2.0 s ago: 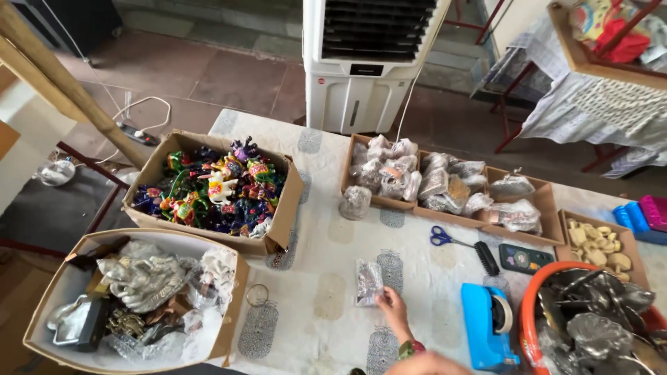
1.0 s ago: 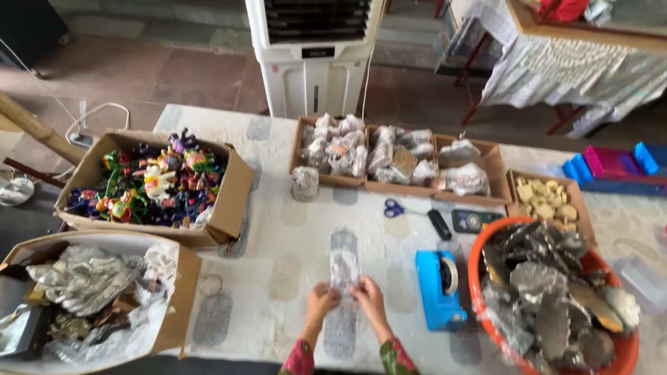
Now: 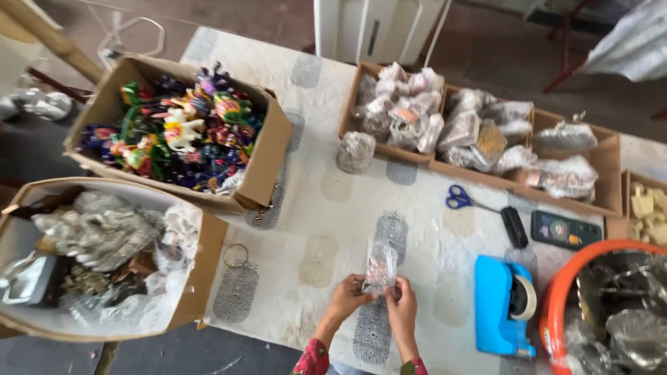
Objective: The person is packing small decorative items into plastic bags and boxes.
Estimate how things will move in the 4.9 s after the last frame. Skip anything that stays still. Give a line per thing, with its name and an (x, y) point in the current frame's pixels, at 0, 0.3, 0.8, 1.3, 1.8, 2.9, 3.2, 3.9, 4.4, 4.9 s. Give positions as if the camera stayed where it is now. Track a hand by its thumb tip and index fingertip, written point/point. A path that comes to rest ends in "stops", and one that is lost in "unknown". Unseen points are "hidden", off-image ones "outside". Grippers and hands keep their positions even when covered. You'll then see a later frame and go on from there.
small bubble-wrapped copper figurine: (380, 267) (381, 268) (388, 273) (395, 281) (388, 259) (382, 256) (382, 256) (380, 246) stops
left hand: (374, 297)/(369, 280) (372, 292)/(363, 275) (393, 253)/(399, 239) unknown
right hand: (385, 288)/(393, 279) (385, 286)/(393, 277) (389, 289)/(398, 281) (399, 299)/(406, 290) (391, 282)/(400, 274) (391, 250)/(394, 242) (389, 250)/(394, 243) (379, 274)/(382, 269) (373, 269)/(393, 263) (370, 272)/(391, 265)

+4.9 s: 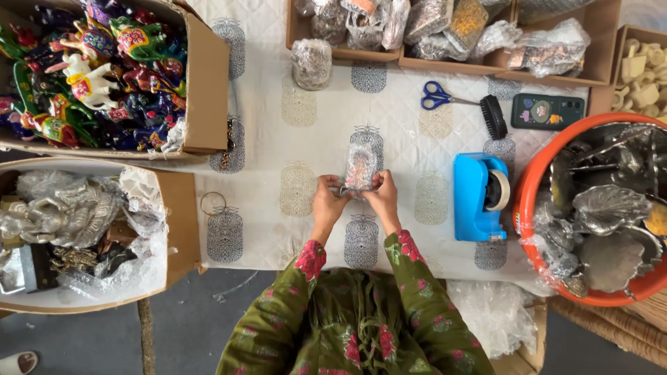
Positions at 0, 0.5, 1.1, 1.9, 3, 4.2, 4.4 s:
right hand: (354, 192)/(376, 181) (361, 190)/(374, 179) (488, 219)/(494, 217) (501, 225)/(510, 219) (481, 255)/(491, 259) (368, 188)/(378, 175) (364, 195)/(363, 187)

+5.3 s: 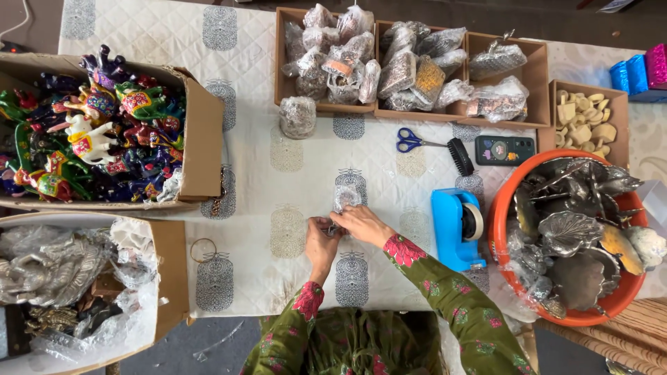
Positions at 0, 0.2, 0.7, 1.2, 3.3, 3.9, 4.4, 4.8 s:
small bubble-wrapped copper figurine: (346, 204) (346, 205) (346, 210) (346, 211) (337, 217) (344, 223) (347, 220) (351, 220)
left hand: (343, 229)/(324, 221) (347, 229)/(323, 223) (344, 230)/(322, 221) (343, 231)/(322, 223) (340, 206)/(337, 205) (343, 210)/(342, 210) (344, 206)/(339, 197) (353, 216)/(349, 196)
right hand: (347, 224)/(336, 216) (347, 224)/(340, 217) (347, 232)/(353, 209) (346, 224)/(363, 207) outside (353, 212)/(354, 203) (354, 216)/(354, 210) (354, 217)/(355, 205)

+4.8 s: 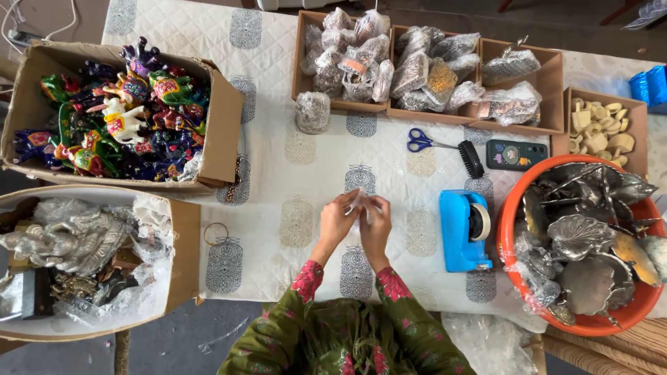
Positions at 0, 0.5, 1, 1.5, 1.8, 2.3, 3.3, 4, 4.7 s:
left hand: (360, 207)/(358, 189) (348, 202)/(345, 195) (350, 200)/(351, 194) (354, 212)/(353, 200) (353, 210)/(355, 205) (350, 213)/(354, 209) (350, 212)/(347, 204) (347, 204)/(340, 199) (347, 203)/(340, 198)
right hand: (362, 209)/(364, 197) (358, 210)/(363, 198) (362, 208)/(360, 198) (359, 214)/(364, 201) (361, 211)/(360, 204) (359, 213)/(359, 204) (407, 227)/(411, 213) (482, 257)/(487, 255) (486, 254)/(489, 256)

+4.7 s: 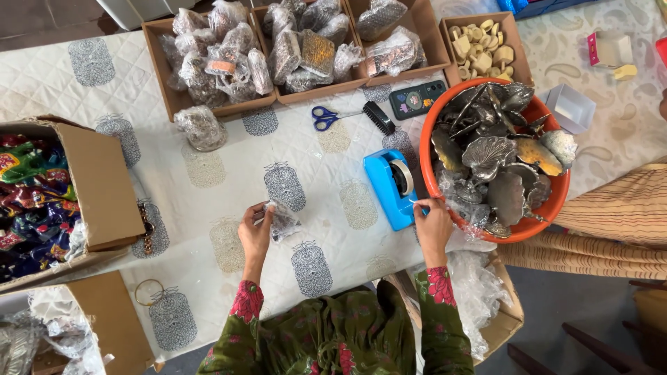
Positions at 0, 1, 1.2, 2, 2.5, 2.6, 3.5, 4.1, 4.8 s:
right hand: (415, 205)/(418, 205) (425, 221)/(434, 223) (421, 222)/(430, 225) (310, 224)/(315, 220) (278, 214)/(286, 210) (278, 213)/(286, 209) (279, 212)/(288, 212) (287, 214)/(295, 214) (285, 215)/(296, 223)

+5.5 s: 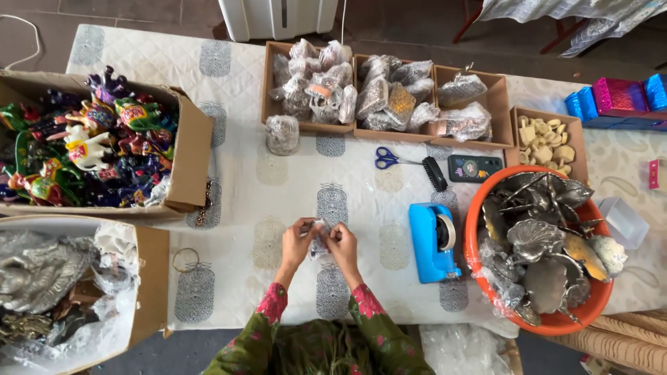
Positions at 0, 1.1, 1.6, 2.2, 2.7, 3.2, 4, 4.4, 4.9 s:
small bubble-wrapped copper figurine: (319, 240) (326, 219) (326, 218) hidden hidden hidden hidden (317, 263) (328, 248)
left hand: (318, 228)/(315, 221) (323, 245)/(328, 237) (336, 249)/(333, 225) (342, 242)/(329, 209) (341, 236)/(333, 212) (346, 245)/(328, 220) (337, 232)/(336, 214) (327, 245)/(317, 219) (319, 235)/(315, 223)

